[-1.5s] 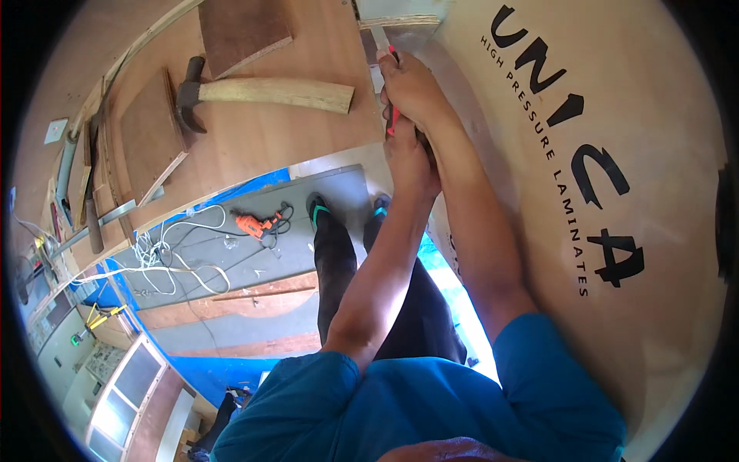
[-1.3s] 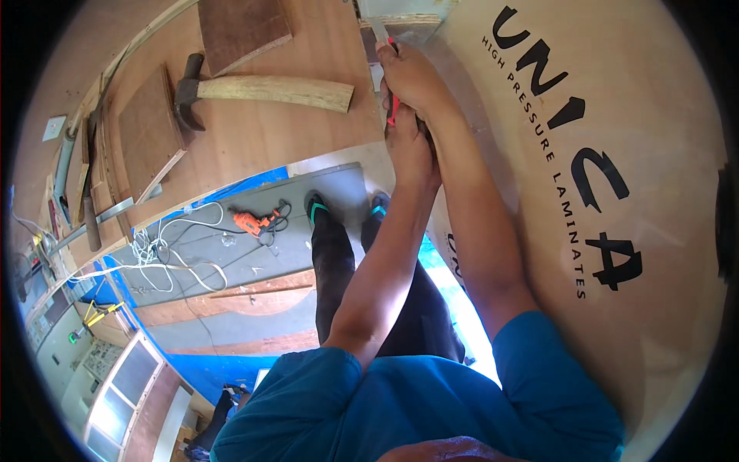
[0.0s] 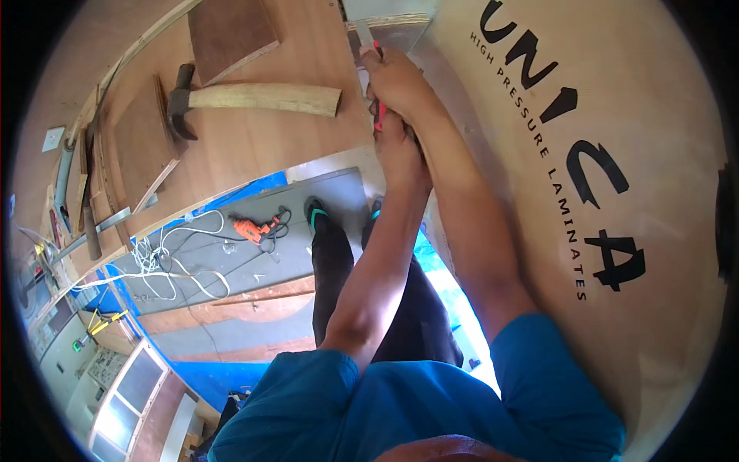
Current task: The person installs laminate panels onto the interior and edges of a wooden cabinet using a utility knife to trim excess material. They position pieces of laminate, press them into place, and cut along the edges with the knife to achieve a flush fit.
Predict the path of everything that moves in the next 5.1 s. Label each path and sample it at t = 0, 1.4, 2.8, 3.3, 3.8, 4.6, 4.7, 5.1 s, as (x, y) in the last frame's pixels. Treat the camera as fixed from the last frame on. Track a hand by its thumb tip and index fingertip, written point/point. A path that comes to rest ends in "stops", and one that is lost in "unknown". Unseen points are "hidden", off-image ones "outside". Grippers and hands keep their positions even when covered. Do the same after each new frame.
left hand: (400, 101)/(406, 95) (400, 106)/(407, 99) (393, 103)/(408, 94) (391, 96)/(413, 89) (386, 99)/(409, 93) (392, 94)/(409, 90) (390, 97)/(410, 92) (397, 104)/(421, 98)
right hand: (363, 51)/(371, 65) (370, 54)/(375, 71) (354, 51)/(364, 67) (358, 49)/(365, 66) (354, 49)/(362, 64) (350, 44)/(359, 67) (351, 46)/(360, 68) (361, 56)/(367, 69)

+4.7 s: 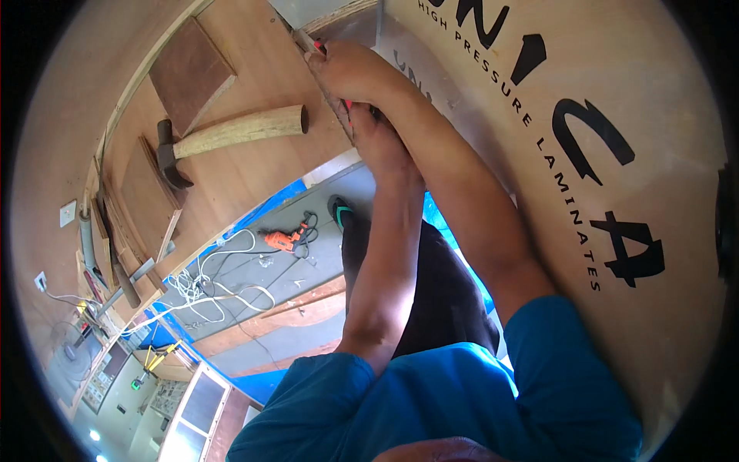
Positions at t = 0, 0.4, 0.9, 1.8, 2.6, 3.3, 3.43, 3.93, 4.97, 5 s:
red and black utility knife: (337, 79) (343, 76) (371, 91) (350, 85) stops
left hand: (358, 95)/(379, 83) (368, 99)/(393, 85) (383, 122)/(403, 106) (360, 95)/(380, 83) (362, 90)/(376, 80) (363, 94)/(380, 92) (363, 95)/(380, 96) (360, 97)/(378, 86) (364, 92)/(380, 86) (363, 91)/(378, 85)
right hand: (309, 53)/(328, 70) (320, 60)/(335, 69) (341, 69)/(359, 74) (318, 52)/(339, 70) (319, 50)/(339, 69) (323, 52)/(341, 68) (326, 47)/(343, 63) (322, 53)/(340, 66) stops

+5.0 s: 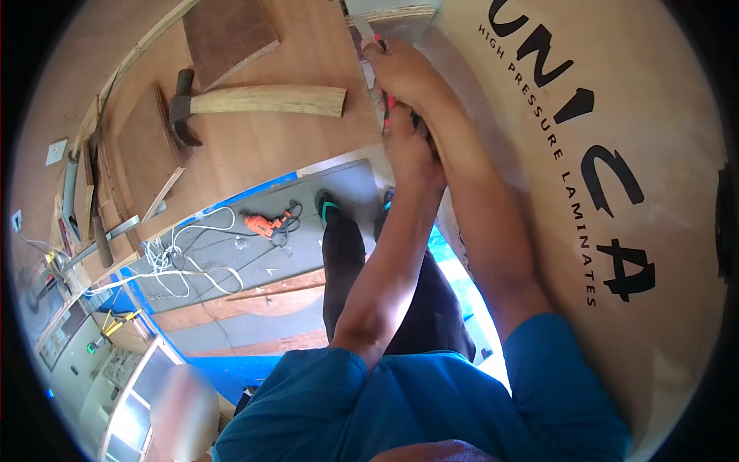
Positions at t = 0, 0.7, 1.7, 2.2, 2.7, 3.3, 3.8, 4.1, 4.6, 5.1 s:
red and black utility knife: (387, 77) (387, 78) (385, 82) (252, 174) (242, 193) (234, 165) (385, 102) (404, 63) (397, 50) (390, 45)
left hand: (402, 92)/(417, 90) (402, 95)/(419, 95) (400, 101)/(419, 98) (263, 232)/(289, 217) (242, 242)/(266, 234) (234, 215)/(254, 209) (394, 151)/(397, 154) (366, 206)/(369, 204) (336, 240)/(339, 241) (334, 247)/(336, 248)
right hand: (364, 45)/(373, 62) (367, 47)/(376, 64) (361, 49)/(374, 69) (361, 53)/(358, 21) (359, 62)/(349, 23) (360, 45)/(354, 30) (378, 108)/(377, 87) (402, 75)/(408, 48) (401, 64)/(402, 40) (393, 59)/(395, 35)

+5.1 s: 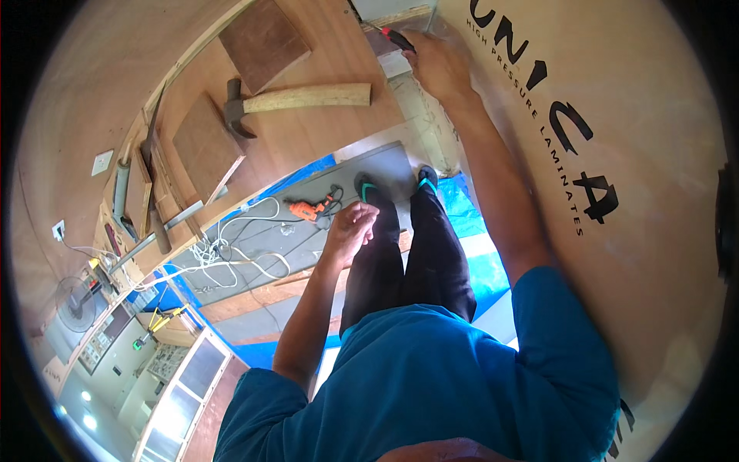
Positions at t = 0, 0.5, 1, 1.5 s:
red and black utility knife: (401, 42) (409, 47) (414, 60) (404, 63)
left hand: (374, 214)/(376, 215) (371, 220)/(373, 220) (365, 227)/(369, 227) (365, 232)/(368, 233)
right hand: (406, 53)/(403, 33) (413, 62)/(409, 39) (412, 74)/(410, 55) (405, 75)/(403, 55)

